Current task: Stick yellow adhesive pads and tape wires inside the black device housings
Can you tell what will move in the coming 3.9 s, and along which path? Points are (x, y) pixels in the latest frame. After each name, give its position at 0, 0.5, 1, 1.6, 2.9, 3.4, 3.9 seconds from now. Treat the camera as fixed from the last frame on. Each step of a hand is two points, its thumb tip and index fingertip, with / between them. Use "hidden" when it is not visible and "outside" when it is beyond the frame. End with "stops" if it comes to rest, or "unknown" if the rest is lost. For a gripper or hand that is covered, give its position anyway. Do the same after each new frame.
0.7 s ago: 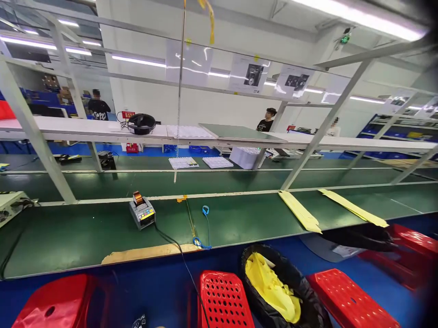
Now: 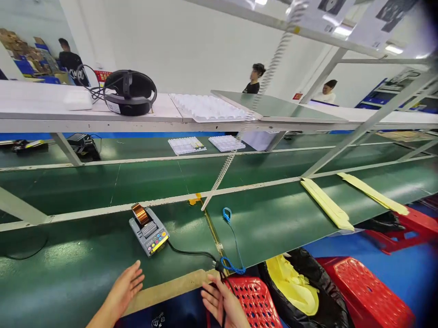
black power cord: (209, 260) (200, 230) (199, 211) (188, 222) hidden hidden (335, 276)
left hand: (139, 263)/(141, 265) (144, 224)/(138, 221) (146, 223)/(134, 221) (144, 228)/(147, 231) unknown
right hand: (214, 273)/(209, 276) (192, 228)/(191, 229) (188, 215)/(189, 214) (181, 235)/(182, 232) unknown

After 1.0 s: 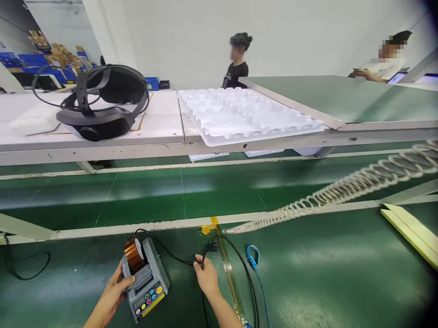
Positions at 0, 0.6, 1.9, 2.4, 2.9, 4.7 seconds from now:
grey tape dispenser with amber tape roll: (144, 278) (143, 279) hidden hidden (145, 267) (145, 267)
black power cord: (209, 252) (193, 265) hidden hidden hidden outside
left hand: (134, 271)/(125, 259) (133, 275)/(139, 274) unknown
right hand: (193, 260)/(194, 257) (180, 291)/(183, 285) unknown

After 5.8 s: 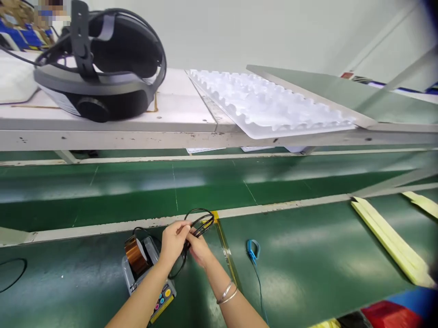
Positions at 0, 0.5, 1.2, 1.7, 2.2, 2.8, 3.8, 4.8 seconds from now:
black power cord: (194, 229) (180, 193) (153, 214) (160, 214) (152, 212) (159, 206) (162, 203) (158, 204)
left hand: (189, 223)/(189, 222) (165, 218)/(164, 216) (159, 207)/(159, 210) unknown
right hand: (182, 226)/(180, 228) (169, 186)/(168, 191) (155, 220)/(154, 211) (158, 217)/(161, 213) (155, 213)/(157, 210) (167, 203)/(169, 200) (170, 207)/(173, 205) (151, 197)/(154, 199)

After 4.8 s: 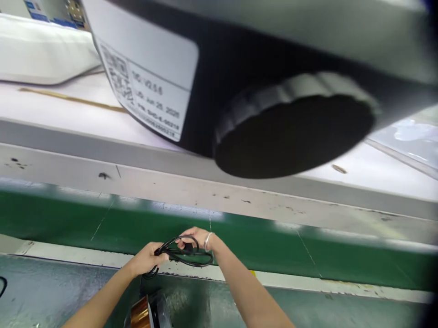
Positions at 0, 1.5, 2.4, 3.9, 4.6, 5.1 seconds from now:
black power cord: (181, 251) (171, 234) (172, 244) (164, 237) (157, 244) (157, 245)
left hand: (171, 253)/(166, 259) (164, 242)/(163, 242) (168, 255)/(165, 247) (163, 255)/(155, 230) (155, 256)/(154, 230) (156, 264)/(161, 233)
right hand: (175, 238)/(177, 241) (165, 243)/(168, 241) (160, 265)/(162, 259) (160, 243)/(162, 240) (155, 244)/(157, 245) (156, 251)/(157, 250)

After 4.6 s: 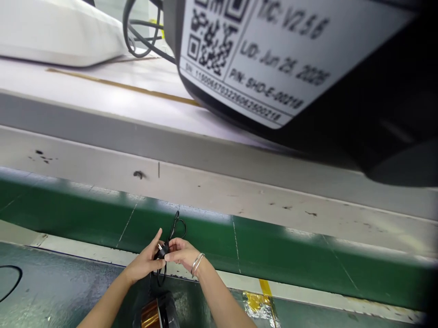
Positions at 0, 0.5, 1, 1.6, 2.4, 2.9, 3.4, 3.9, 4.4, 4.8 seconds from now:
black power cord: (167, 246) (167, 247) (168, 249) (167, 249) (162, 246) (165, 249) (165, 243) (163, 242) (159, 238) (162, 237)
left hand: (164, 258)/(163, 231) (166, 268)/(171, 235) (171, 262)/(171, 251) (166, 255)/(166, 252) (167, 248)/(159, 251) (164, 247)/(161, 249) (166, 243)/(161, 247) (165, 242)/(160, 245) (160, 245)/(158, 247) (165, 250)/(160, 246)
right hand: (165, 246)/(166, 247) (166, 254)/(167, 253) (166, 262)/(172, 259) (168, 260)/(172, 257) (165, 253)/(169, 249) (166, 250)/(170, 249) (165, 247)/(173, 250) (163, 241)/(168, 246) stops

